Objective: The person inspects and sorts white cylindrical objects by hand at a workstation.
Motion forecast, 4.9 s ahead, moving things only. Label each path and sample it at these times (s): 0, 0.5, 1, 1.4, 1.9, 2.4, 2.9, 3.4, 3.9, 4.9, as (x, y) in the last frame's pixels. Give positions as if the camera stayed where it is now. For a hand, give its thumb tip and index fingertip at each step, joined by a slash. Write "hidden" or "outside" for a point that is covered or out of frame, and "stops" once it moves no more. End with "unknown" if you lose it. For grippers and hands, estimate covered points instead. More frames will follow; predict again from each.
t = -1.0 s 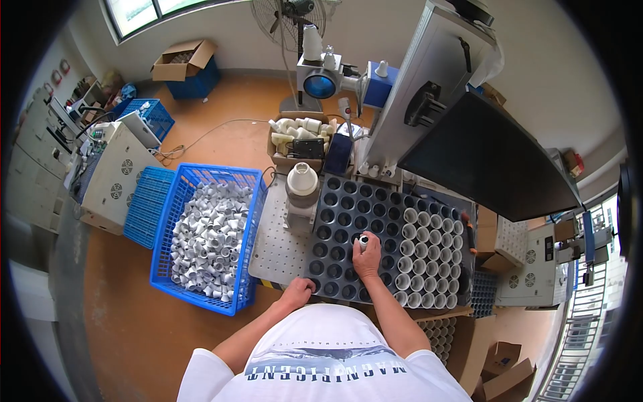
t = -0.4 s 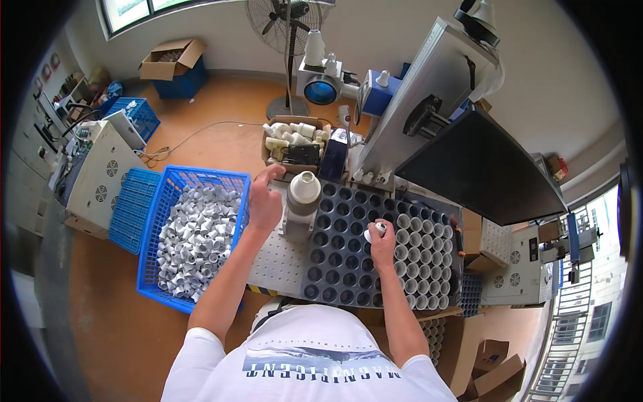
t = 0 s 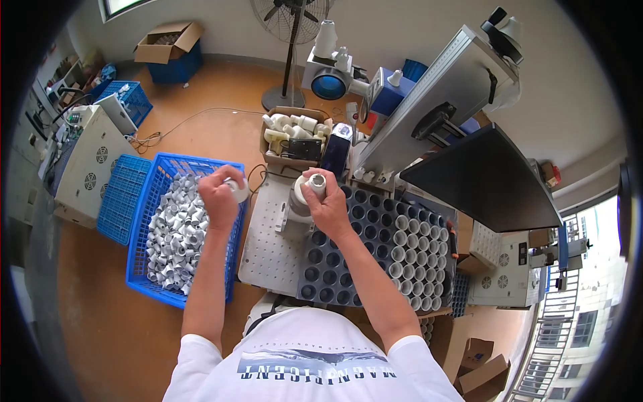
white plastic lamp cup: (402, 222) (402, 222) (403, 221) (404, 220) (356, 248) (356, 244) (356, 243) (356, 244) (368, 235) (309, 185)
left hand: (227, 190)/(238, 187) (170, 247)/(175, 242) (231, 288)/(237, 285) (251, 289)/(256, 286) (280, 291)/(288, 286) (302, 299)/(304, 298) (301, 298)/(306, 296) (296, 298)/(305, 295) (268, 205)/(280, 187) (189, 273)/(193, 269)
right hand: (307, 186)/(314, 175) (303, 193)/(318, 170) (392, 228)/(403, 212) (398, 225)/(405, 213) (351, 251)/(363, 250) (351, 244)/(363, 245) (352, 243)/(363, 244) (352, 244)/(363, 246) (367, 234)/(375, 240) (360, 216)/(368, 217)

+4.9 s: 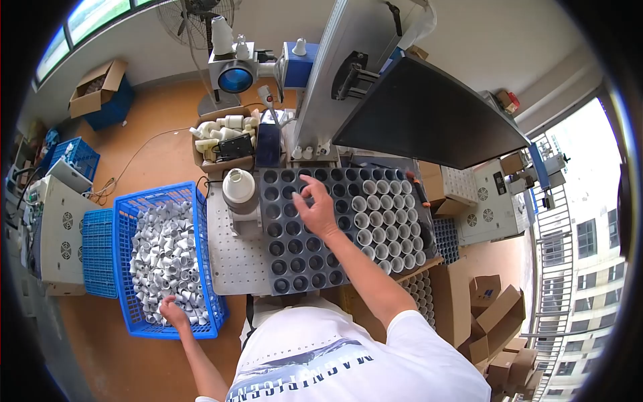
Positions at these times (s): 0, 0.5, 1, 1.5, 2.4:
white plastic lamp cup: (370, 187) (371, 184) (319, 223) stops
left hand: (170, 304)/(173, 298) (212, 307)/(216, 300) (266, 296)/(269, 291) (285, 292)/(283, 293) (280, 286)/(282, 288)
right hand: (299, 196)/(308, 194) (368, 189)/(377, 180) (319, 229)/(326, 217) (318, 231)/(329, 223) (317, 230)/(327, 222)

